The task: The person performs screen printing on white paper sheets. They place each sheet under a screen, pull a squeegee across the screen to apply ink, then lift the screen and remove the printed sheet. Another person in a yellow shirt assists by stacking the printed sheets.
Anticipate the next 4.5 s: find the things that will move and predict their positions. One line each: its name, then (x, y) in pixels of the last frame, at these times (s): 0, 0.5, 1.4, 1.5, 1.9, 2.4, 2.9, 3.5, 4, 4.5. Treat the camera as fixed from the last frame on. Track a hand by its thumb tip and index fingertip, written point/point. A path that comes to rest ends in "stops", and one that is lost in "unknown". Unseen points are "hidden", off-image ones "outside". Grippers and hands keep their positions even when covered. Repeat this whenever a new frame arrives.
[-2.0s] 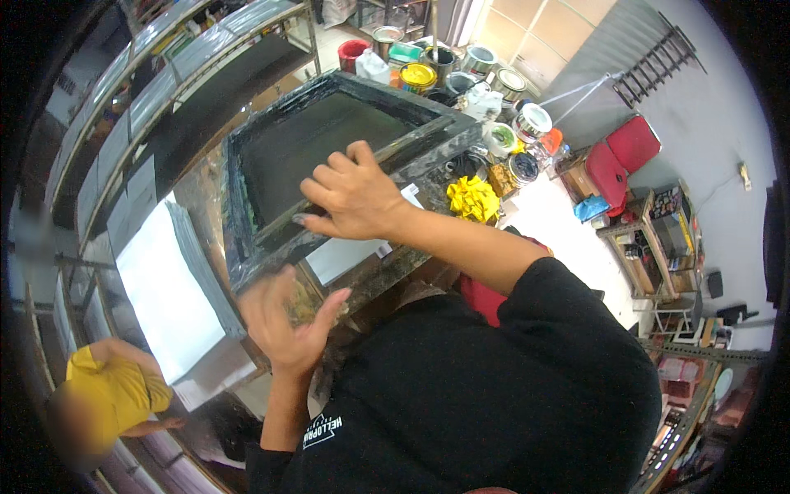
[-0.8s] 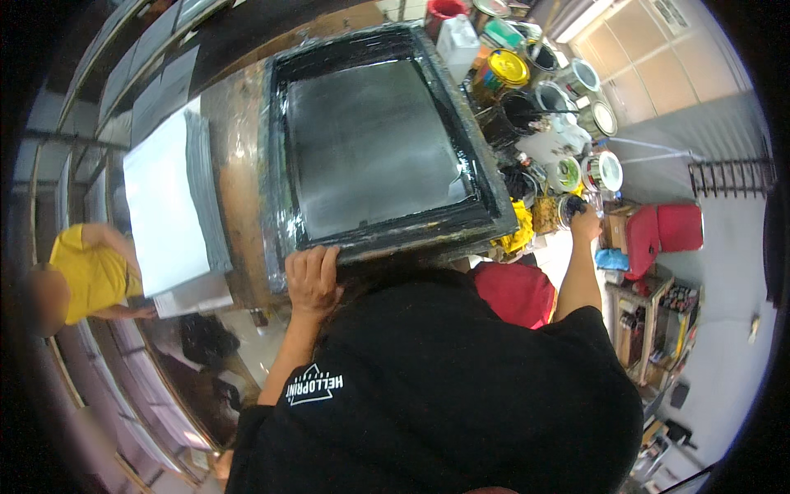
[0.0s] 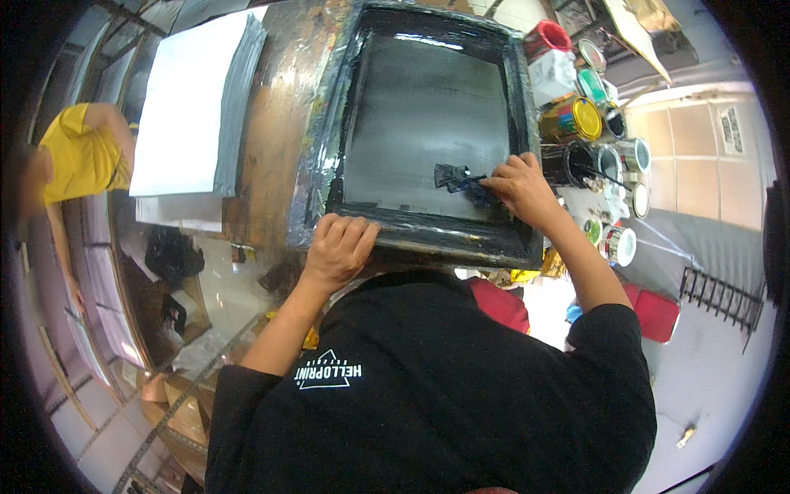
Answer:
dark ink-stained rag: (462, 182) (464, 179) (474, 194) (451, 189) (421, 179) (362, 183) (393, 182) (487, 123) (365, 106) (367, 108)
right hand: (501, 194)/(483, 180) (496, 182)/(486, 167) (499, 201)/(478, 191) (474, 190)/(454, 185) (440, 183)/(424, 183) (381, 175)/(369, 177) (412, 180)/(400, 181) (498, 136)/(494, 126) (380, 113)/(379, 113) (376, 118)/(375, 118)

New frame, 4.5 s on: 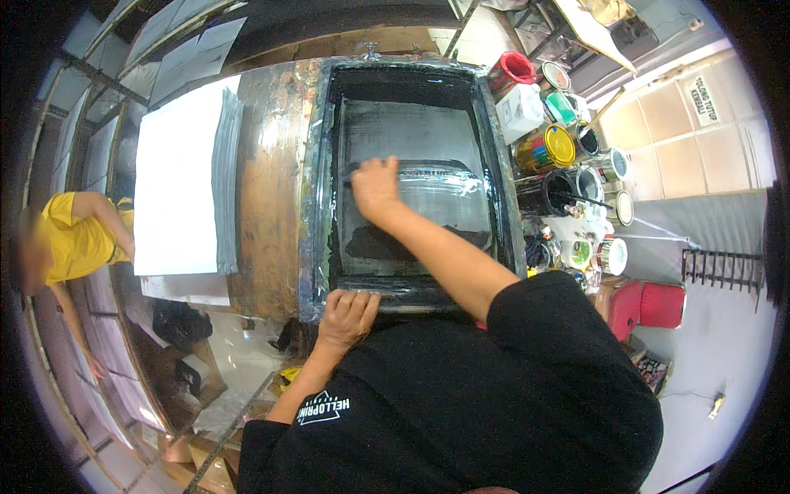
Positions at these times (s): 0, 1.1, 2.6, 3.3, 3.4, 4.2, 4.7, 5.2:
black screen printing frame: (410, 185) (404, 182) (409, 184) (413, 195) (421, 192) (421, 197) stops
dark ink-stained rag: (352, 174) (410, 136) (355, 133) (448, 136) (476, 140) (465, 243) (480, 238) (535, 212)
left hand: (371, 305)/(376, 294) (378, 306)/(382, 295) (373, 307)/(378, 293) (354, 310)/(368, 283) (354, 309)/(368, 283) (359, 311)/(372, 282) (361, 312)/(373, 283) (354, 305)/(365, 276)
right hand: (361, 183)/(361, 182) (424, 143)/(419, 136) (376, 136)/(377, 135) (455, 145)/(454, 132) (477, 151)/(475, 137) (473, 244)/(467, 237) (483, 241)/(473, 238) (539, 224)/(543, 207)

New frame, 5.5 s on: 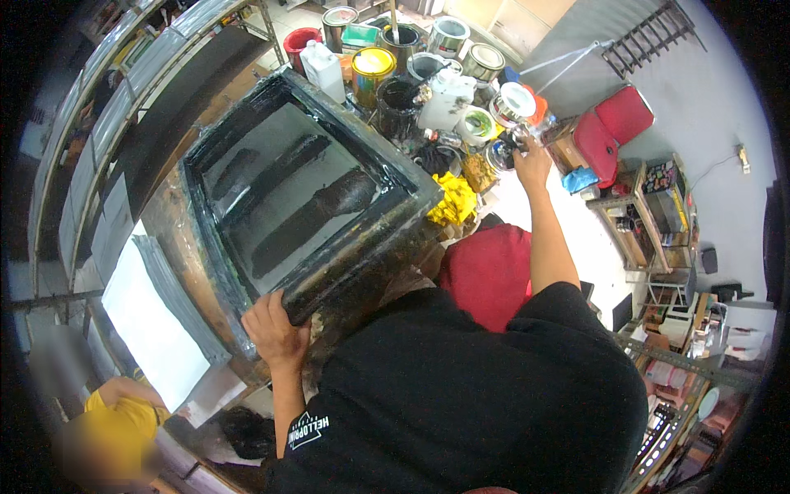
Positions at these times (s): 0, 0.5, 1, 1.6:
left hand: (302, 318)/(278, 290) (287, 313)/(259, 285) (287, 313)/(256, 285) (295, 321)/(268, 290)
right hand: (515, 147)/(517, 136) (429, 215)/(437, 185) (491, 175)/(476, 170) (374, 205)/(347, 209)

